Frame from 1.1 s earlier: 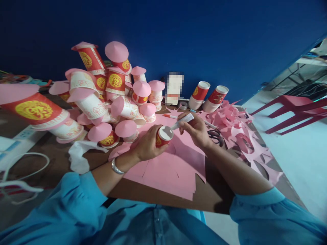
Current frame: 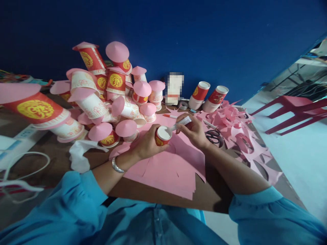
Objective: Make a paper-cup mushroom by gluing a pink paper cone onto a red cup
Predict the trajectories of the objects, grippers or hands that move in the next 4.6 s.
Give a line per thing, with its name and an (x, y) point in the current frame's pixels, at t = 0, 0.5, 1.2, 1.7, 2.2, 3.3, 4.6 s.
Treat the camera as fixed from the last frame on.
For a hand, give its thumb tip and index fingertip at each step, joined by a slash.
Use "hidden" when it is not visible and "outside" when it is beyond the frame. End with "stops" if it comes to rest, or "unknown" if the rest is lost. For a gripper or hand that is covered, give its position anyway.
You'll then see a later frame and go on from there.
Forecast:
red paper cup: (163, 137) (161, 134) stops
white and blue glue tube: (181, 124) (180, 126) (180, 126) (180, 125) (178, 127) (175, 132) (179, 128)
left hand: (167, 144)/(162, 129) (167, 142)/(160, 127) (163, 140)/(162, 125) (164, 140)/(159, 126) (164, 140)/(159, 125) (165, 135)/(158, 125) (166, 136)/(161, 124)
right hand: (176, 124)/(178, 123) (174, 126)/(178, 125) (174, 126)/(178, 125) (173, 125)/(178, 124) (172, 127)/(177, 126) (170, 132)/(174, 131) (172, 128)/(177, 127)

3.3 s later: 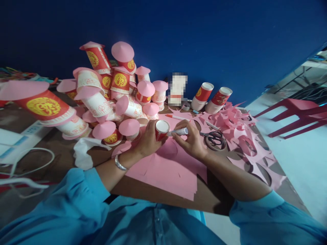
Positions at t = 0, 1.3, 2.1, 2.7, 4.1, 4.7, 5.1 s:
white and blue glue tube: (178, 132) (182, 128) (182, 130) (179, 135) (174, 144) (181, 136) (187, 123)
left hand: (167, 135)/(161, 125) (168, 136)/(164, 124) (169, 140)/(161, 127) (171, 139)/(160, 128) (162, 136)/(161, 130) (169, 141)/(163, 125) (168, 141)/(168, 127)
right hand: (173, 132)/(177, 132) (175, 129)/(180, 128) (174, 130)/(180, 130) (171, 135)/(175, 134) (167, 144)/(169, 142) (173, 137)/(176, 135) (180, 121)/(185, 123)

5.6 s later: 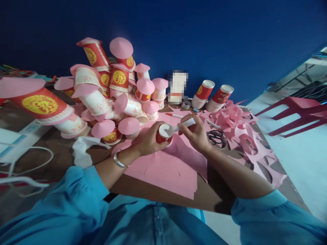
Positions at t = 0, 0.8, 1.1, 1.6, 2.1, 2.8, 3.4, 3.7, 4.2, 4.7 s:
red paper cup: (165, 135) (164, 133) (164, 133) (164, 133) (169, 136) (171, 138) (171, 138) (171, 138) (169, 137) (167, 135)
white and blue glue tube: (184, 125) (183, 126) (181, 135) (180, 137) (189, 124) (187, 124) (186, 120) stops
left hand: (168, 141)/(167, 126) (171, 140)/(163, 124) (171, 140)/(163, 126) (172, 142)/(163, 126) (168, 145)/(170, 122) (174, 147)/(174, 133) (173, 148)/(173, 132) (175, 148)/(172, 131) (173, 146)/(169, 131) (172, 144)/(167, 128)
right hand: (177, 123)/(182, 125) (177, 125)/(181, 126) (173, 134)/(177, 133) (173, 138)/(176, 137) (182, 123)/(185, 124) (179, 123)/(184, 125) (178, 121)/(184, 123) (181, 119)/(186, 120) (181, 121)/(186, 123) (180, 118)/(186, 120)

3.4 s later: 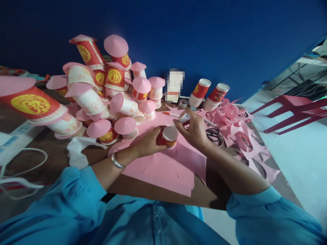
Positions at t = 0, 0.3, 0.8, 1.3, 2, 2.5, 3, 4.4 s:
white and blue glue tube: (183, 119) (185, 118) (185, 119) (185, 119) (182, 118) (165, 132) (163, 128) (189, 102)
left hand: (170, 147)/(170, 131) (172, 147)/(169, 130) (171, 145)/(167, 130) (169, 142)/(164, 127) (168, 140)/(160, 118) (164, 138)/(163, 131) (160, 133)/(156, 128) (160, 129)/(159, 119)
right hand: (174, 120)/(181, 121) (177, 117)/(183, 119) (177, 120)/(183, 122) (177, 117)/(183, 118) (187, 110)/(183, 118) (174, 127)/(167, 130) (174, 130)/(169, 122) (192, 106)/(192, 106)

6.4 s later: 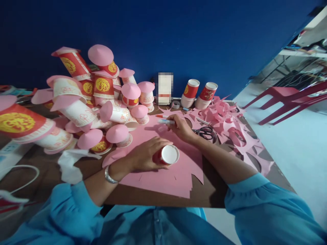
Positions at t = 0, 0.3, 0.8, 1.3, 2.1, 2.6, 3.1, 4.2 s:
white and blue glue tube: (166, 122) (166, 120) (160, 126) (163, 124) (166, 122) (166, 124) (164, 128) (172, 125)
left hand: (169, 168)/(173, 146) (159, 144)/(162, 131) (156, 138)/(157, 132) (155, 133)/(155, 131) (155, 132)/(152, 130) (155, 131)/(151, 129) (154, 132)/(152, 129) (161, 156)/(163, 133)
right hand: (167, 123)/(168, 120) (166, 123)/(167, 120) (163, 127)/(163, 127) (165, 126)/(164, 124) (168, 123)/(166, 122) (166, 126)/(166, 123) (164, 129)/(164, 127) (174, 127)/(172, 124)

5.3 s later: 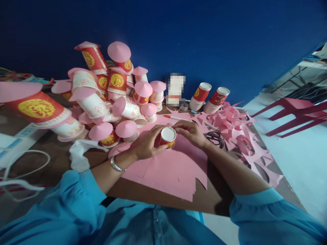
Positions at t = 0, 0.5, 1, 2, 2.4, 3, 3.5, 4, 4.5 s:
red paper cup: (167, 138) (163, 136) (162, 135) (163, 137) (165, 139) (160, 133) stops
left hand: (169, 146)/(171, 128) (167, 141)/(165, 127) (163, 140)/(166, 125) (168, 146)/(167, 126) (168, 147)/(168, 129) (163, 137)/(161, 124) (162, 140)/(164, 127) (161, 141)/(166, 128) (163, 139)/(162, 125)
right hand: (174, 129)/(171, 129) (179, 129)/(172, 126) (178, 132)/(168, 130) (174, 137)/(168, 126) (172, 138)/(167, 127) (177, 129)/(172, 127) (174, 134)/(166, 133) (173, 136)/(170, 137) (181, 132)/(173, 129)

